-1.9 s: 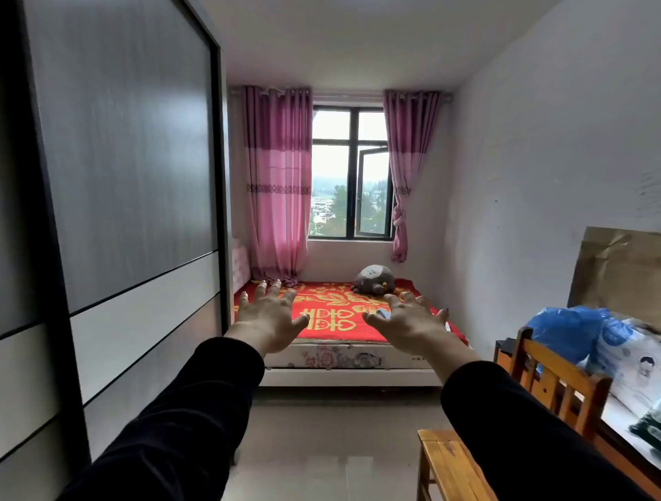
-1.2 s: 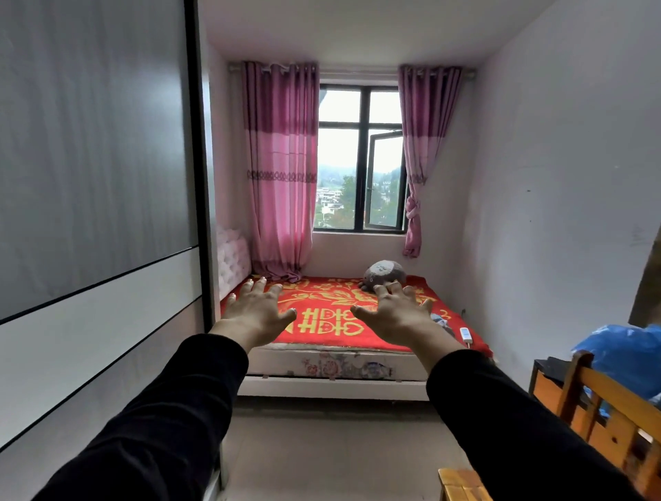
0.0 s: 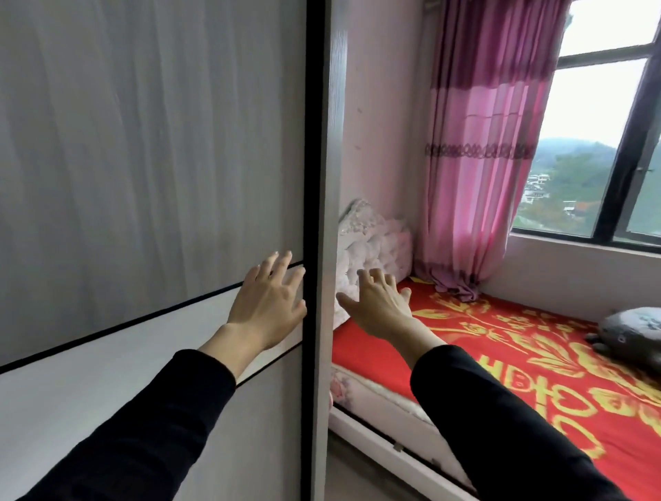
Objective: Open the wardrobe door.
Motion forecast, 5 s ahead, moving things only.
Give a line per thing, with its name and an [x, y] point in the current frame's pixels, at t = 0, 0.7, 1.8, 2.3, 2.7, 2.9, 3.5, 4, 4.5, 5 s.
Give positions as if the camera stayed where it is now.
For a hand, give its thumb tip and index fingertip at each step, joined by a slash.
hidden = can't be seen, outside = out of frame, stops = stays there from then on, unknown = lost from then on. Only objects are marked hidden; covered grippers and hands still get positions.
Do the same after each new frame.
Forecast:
gray sliding wardrobe door: [155, 248] [117, 260] outside outside outside hidden hidden hidden hidden outside
left hand: [304, 295]/[300, 263] [243, 271]/[239, 237] [144, 303]/[139, 261] outside outside unknown
right hand: [338, 291]/[358, 275] [273, 279]/[271, 219] [203, 306]/[200, 233] [33, 366]/[19, 262] outside outside unknown

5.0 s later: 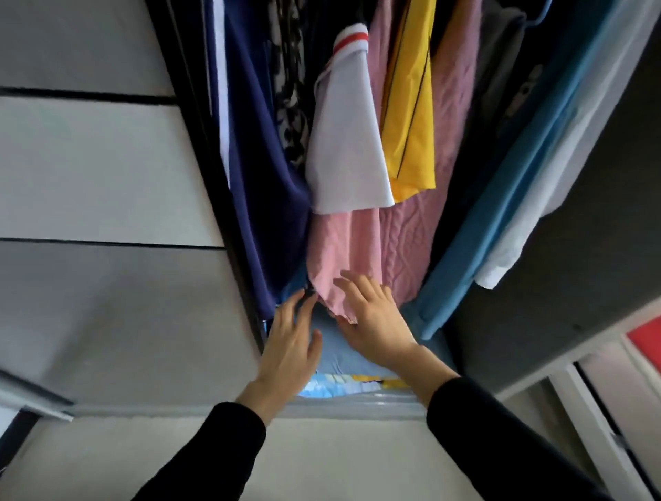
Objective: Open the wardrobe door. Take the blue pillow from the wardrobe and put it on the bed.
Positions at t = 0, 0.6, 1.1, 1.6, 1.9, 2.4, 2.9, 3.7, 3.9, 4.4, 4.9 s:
blue pillow: [346, 351] [346, 351] [371, 343] [372, 344] [382, 343] [417, 347] outside outside outside outside outside
left hand: [316, 328]/[314, 294] [355, 361]/[355, 348] [349, 337]/[340, 313] [339, 336]/[342, 333] [343, 315]/[343, 318] [351, 353]/[351, 354] [468, 413]/[469, 414] outside outside outside outside
right hand: [343, 320]/[336, 282] [385, 369]/[387, 351] [388, 345]/[393, 320] [391, 334]/[389, 326] [403, 335]/[403, 334] [422, 410]/[424, 419] outside outside outside outside outside

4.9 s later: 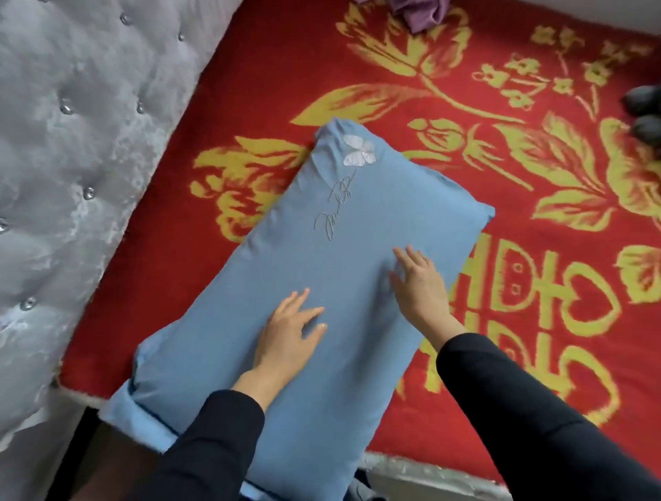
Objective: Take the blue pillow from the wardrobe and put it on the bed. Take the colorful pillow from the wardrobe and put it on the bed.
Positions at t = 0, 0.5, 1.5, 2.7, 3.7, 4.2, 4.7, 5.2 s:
blue pillow: [315, 310] [321, 287] [309, 271] [300, 50] stops
left hand: [323, 322]/[322, 307] [263, 299]/[215, 265] [278, 220]/[258, 179] [281, 84]/[267, 59] [249, 222]/[238, 198] outside outside outside
right hand: [393, 272]/[397, 251] [354, 324]/[411, 322] [421, 225]/[418, 249] [312, 100]/[327, 76] [285, 240]/[298, 197] outside outside outside

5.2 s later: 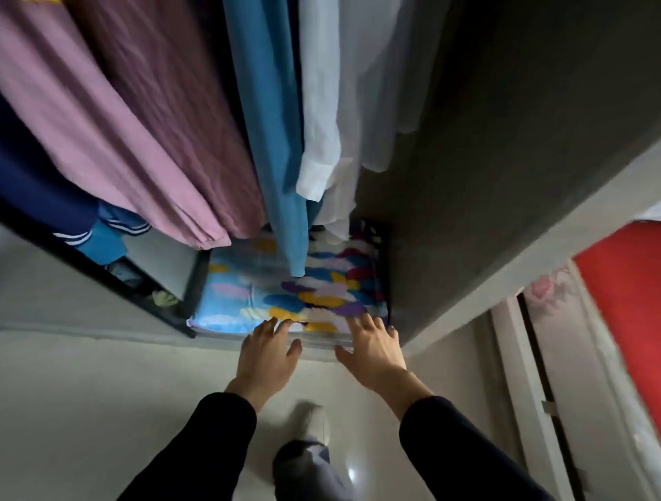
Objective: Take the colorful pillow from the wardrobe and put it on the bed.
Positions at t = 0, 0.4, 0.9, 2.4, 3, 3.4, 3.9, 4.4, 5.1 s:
colorful feather-print pillow: [289, 287] [289, 287] [283, 287] [216, 404] outside outside outside outside outside
left hand: [296, 340]/[288, 320] [280, 308]/[275, 296] [278, 294]/[267, 274] [167, 369]/[166, 380] outside outside outside outside outside
right hand: [335, 344]/[344, 312] [315, 312]/[324, 294] [319, 303]/[331, 276] [281, 389]/[280, 374] outside outside outside outside outside

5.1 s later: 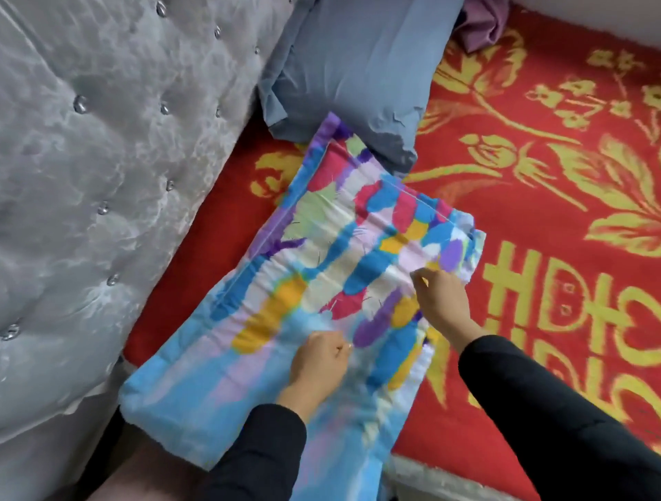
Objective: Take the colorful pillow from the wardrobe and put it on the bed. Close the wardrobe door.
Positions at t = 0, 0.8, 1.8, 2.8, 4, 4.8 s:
colorful feather-print pillow: [315, 310] [320, 323] [276, 279] [268, 276] stops
left hand: [347, 345]/[342, 355] [269, 303]/[248, 280] [180, 247]/[177, 243] [254, 377]/[247, 360] unknown
right hand: [418, 282]/[415, 284] [368, 360]/[388, 366] [344, 294]/[349, 307] [301, 376]/[308, 354] unknown

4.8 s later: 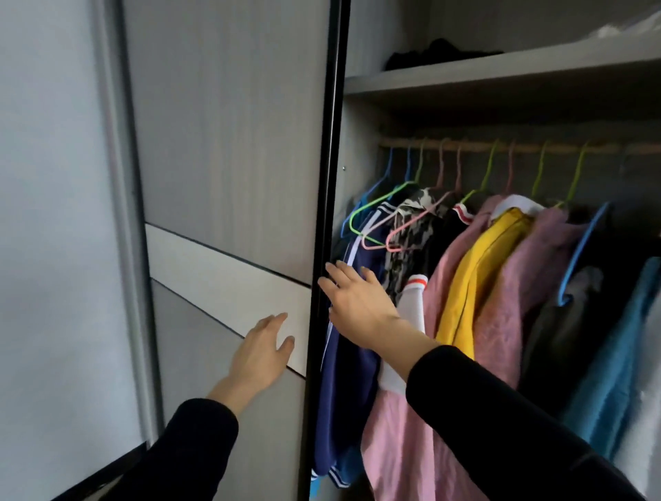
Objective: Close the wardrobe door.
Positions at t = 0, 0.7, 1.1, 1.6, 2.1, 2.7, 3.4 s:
gray sliding wardrobe door: [232, 238] [231, 227] [263, 251] [328, 270] [398, 263] [574, 310] outside
left hand: [290, 334]/[284, 308] [313, 317]/[311, 289] [361, 345]/[352, 305] [442, 405]/[461, 365] [441, 336]/[428, 274] [592, 396]/[562, 309] outside
right hand: [334, 301]/[322, 271] [324, 253]/[323, 245] [367, 265]/[366, 257] [405, 258]/[398, 221] [519, 284]/[534, 233] outside outside

